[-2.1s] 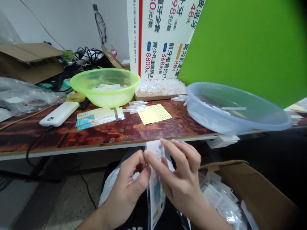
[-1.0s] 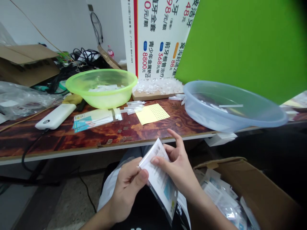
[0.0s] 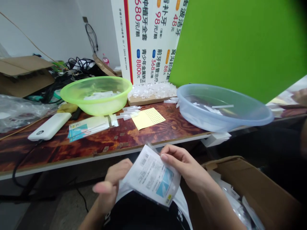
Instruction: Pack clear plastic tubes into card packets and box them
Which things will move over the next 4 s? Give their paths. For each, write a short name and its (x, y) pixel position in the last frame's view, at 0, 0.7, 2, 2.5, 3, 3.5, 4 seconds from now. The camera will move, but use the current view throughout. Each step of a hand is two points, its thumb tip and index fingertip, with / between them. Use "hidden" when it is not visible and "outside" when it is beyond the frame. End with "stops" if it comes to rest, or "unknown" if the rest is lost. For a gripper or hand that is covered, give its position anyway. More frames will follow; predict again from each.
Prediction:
bunch of clear plastic tubes: (129, 115) (129, 115) (129, 115) (129, 115) (129, 116) (133, 113) (151, 102)
left hand: (99, 180)/(129, 187) (149, 154)/(143, 162) (92, 127)/(93, 123) (96, 129)/(94, 126) (96, 130)/(95, 128) stops
right hand: (160, 154)/(164, 163) (156, 160)/(156, 170) unknown

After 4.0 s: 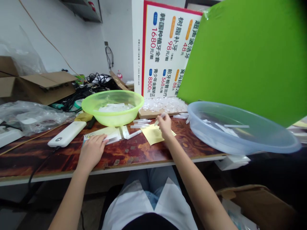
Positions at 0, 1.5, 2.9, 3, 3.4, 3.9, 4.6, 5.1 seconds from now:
white and teal card packet: (103, 135) (124, 155) (130, 178) (129, 180) (103, 181) (113, 182) (108, 182) (111, 178)
bunch of clear plastic tubes: (162, 117) (166, 177) (145, 185) (144, 185) (139, 186) (144, 189) hidden hidden
white adhesive backing strip: hidden (151, 158) (157, 177) (157, 177) (153, 186) (158, 195) (156, 187) (162, 190)
left hand: (106, 139)/(107, 136) (118, 156)/(128, 148) (136, 172)/(145, 157) (135, 172)/(143, 157) (123, 183)/(134, 168) (128, 183)/(139, 168) (127, 183)/(137, 164) (138, 181)/(145, 166)
right hand: (154, 116)/(156, 114) (160, 177)/(161, 171) (175, 216)/(172, 181) unknown

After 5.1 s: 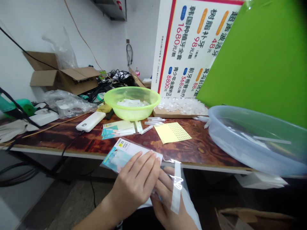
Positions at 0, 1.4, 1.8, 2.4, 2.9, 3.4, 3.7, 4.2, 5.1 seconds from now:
white and teal card packet: (133, 162) (132, 165) (154, 170) (168, 181) (172, 189) (172, 191) (171, 190) (169, 190) (175, 187)
white adhesive backing strip: (177, 187) (177, 180) (168, 164) (182, 164) (185, 167) (187, 170) (187, 170) (182, 168) (183, 163)
left hand: (154, 172)/(160, 160) (163, 174)/(166, 163) (160, 171)/(165, 156) (170, 181)/(177, 157) (170, 185)/(180, 159) (170, 186)/(182, 160) (170, 185)/(180, 160) (168, 182)/(178, 160) (172, 176)/(180, 157)
right hand: (157, 186)/(145, 184) (157, 186)/(152, 192) (183, 185)/(175, 178) (177, 180)/(172, 165) (177, 184)/(174, 170) (179, 184)/(175, 172) (178, 183)/(173, 172) (175, 177)/(174, 167) (189, 171)/(188, 170)

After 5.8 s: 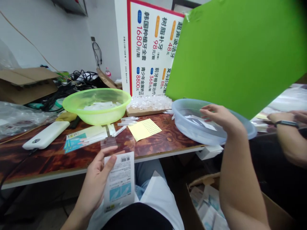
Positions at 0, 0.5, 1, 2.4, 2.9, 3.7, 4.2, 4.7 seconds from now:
white and teal card packet: (119, 181) (125, 182) (123, 188) (130, 205) (135, 206) (137, 207) (138, 212) (139, 212)
left hand: (117, 152)/(115, 147) (121, 154)/(121, 150) (120, 157)/(118, 154) (125, 169)/(128, 166) (124, 172)/(127, 173) (133, 170)/(134, 169) (123, 176)/(129, 176) (120, 178)/(124, 189)
right hand: (203, 107)/(206, 106) (200, 102)/(203, 102) (207, 132)/(212, 138) (154, 150)/(157, 158) (135, 176)/(132, 170) (146, 170)/(140, 167) (152, 175)/(149, 176) (151, 176)/(153, 186)

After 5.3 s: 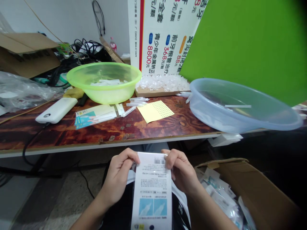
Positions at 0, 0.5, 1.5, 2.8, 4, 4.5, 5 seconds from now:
white and teal card packet: (153, 191) (152, 184) (154, 166) (152, 162) (157, 166) hidden hidden
left hand: (132, 156)/(138, 166) (142, 156)/(136, 159) (136, 152)/(128, 138) (148, 150)/(147, 154) (146, 154)/(141, 175) (106, 114)/(106, 118) (102, 116)/(99, 109)
right hand: (166, 159)/(170, 171) (167, 152)/(159, 140) (165, 145)/(165, 155) (164, 152)/(163, 146) (156, 150)/(153, 139) unknown

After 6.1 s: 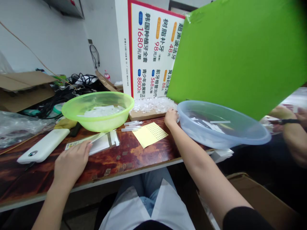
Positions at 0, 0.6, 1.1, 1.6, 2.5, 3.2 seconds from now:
white and teal card packet: (87, 141) (85, 142) (76, 154) (109, 160) (126, 160) (121, 168)
bunch of clear plastic tubes: (175, 114) (173, 115) (162, 120) (151, 155) (151, 161) (139, 175)
left hand: (90, 145)/(88, 143) (91, 144)/(89, 143) (76, 159)/(79, 150) (108, 161)/(113, 157) (127, 159)/(136, 149) (133, 170)/(140, 156)
right hand: (165, 114)/(170, 111) (164, 116)/(168, 114) (157, 122)/(158, 121) (150, 158)/(154, 152) (167, 159)/(156, 147) (157, 190)/(145, 177)

